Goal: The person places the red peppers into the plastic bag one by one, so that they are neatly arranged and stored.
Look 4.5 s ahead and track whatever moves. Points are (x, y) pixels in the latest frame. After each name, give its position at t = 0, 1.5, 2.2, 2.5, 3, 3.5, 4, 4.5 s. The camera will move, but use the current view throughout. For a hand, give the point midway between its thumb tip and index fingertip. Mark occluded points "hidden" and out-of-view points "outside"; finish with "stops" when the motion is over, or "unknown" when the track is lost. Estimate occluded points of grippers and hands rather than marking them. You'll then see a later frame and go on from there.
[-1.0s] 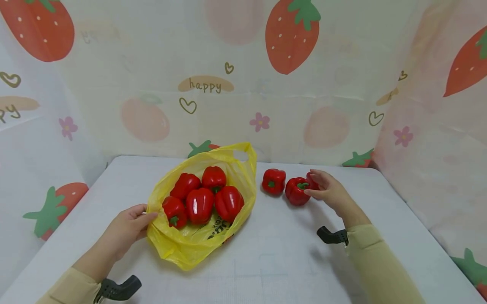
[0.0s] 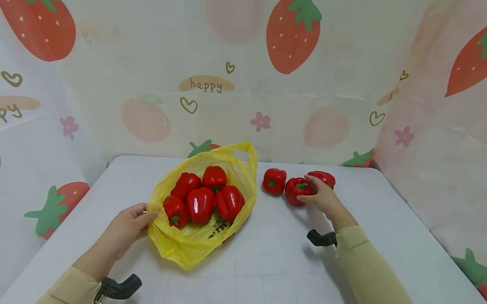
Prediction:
red bell pepper: (298, 191) (294, 195) (293, 191) (290, 187) (277, 181) (251, 184) (226, 194) (205, 207)
right hand: (295, 183) (290, 189) (287, 185) (284, 181) (272, 175) (249, 179) (223, 188) (208, 200)

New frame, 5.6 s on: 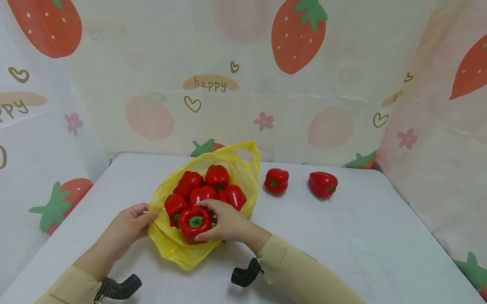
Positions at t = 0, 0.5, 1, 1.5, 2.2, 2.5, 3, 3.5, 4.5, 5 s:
right hand: (196, 216) (194, 219) (196, 222) (200, 215) (221, 194) (241, 183) (278, 176) (310, 177) (325, 180) (320, 181)

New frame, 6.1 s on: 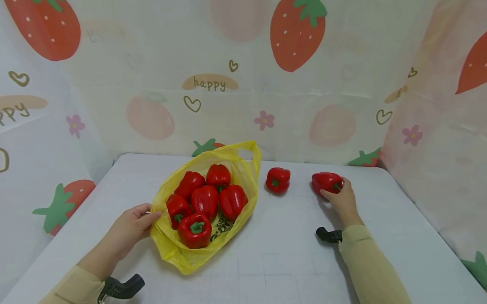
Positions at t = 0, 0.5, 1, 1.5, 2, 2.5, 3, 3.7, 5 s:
red bell pepper: (327, 184) (328, 183) (324, 183) (316, 175) (292, 170) (264, 176) (239, 189) (226, 209) (221, 223)
right hand: (324, 181) (326, 180) (322, 178) (314, 171) (291, 168) (265, 172) (242, 184) (227, 202) (221, 215)

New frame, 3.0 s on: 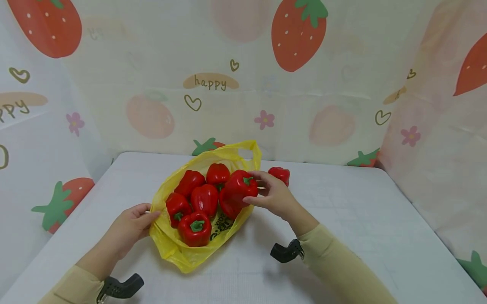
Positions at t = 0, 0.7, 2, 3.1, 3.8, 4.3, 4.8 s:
red bell pepper: (240, 188) (226, 208) (221, 221) (224, 222) stops
right hand: (242, 183) (227, 201) (221, 214) (225, 207) (242, 182) (263, 168) (277, 169)

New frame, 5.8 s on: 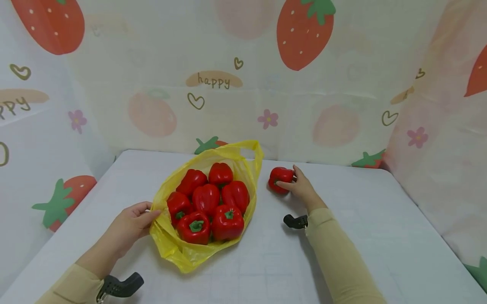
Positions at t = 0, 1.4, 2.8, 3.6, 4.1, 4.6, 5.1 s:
red bell pepper: (281, 180) (279, 185) (279, 172) (239, 179) (220, 178) (224, 183) (228, 190)
right hand: (279, 172) (275, 177) (274, 165) (236, 170) (218, 170) (221, 177) (229, 176)

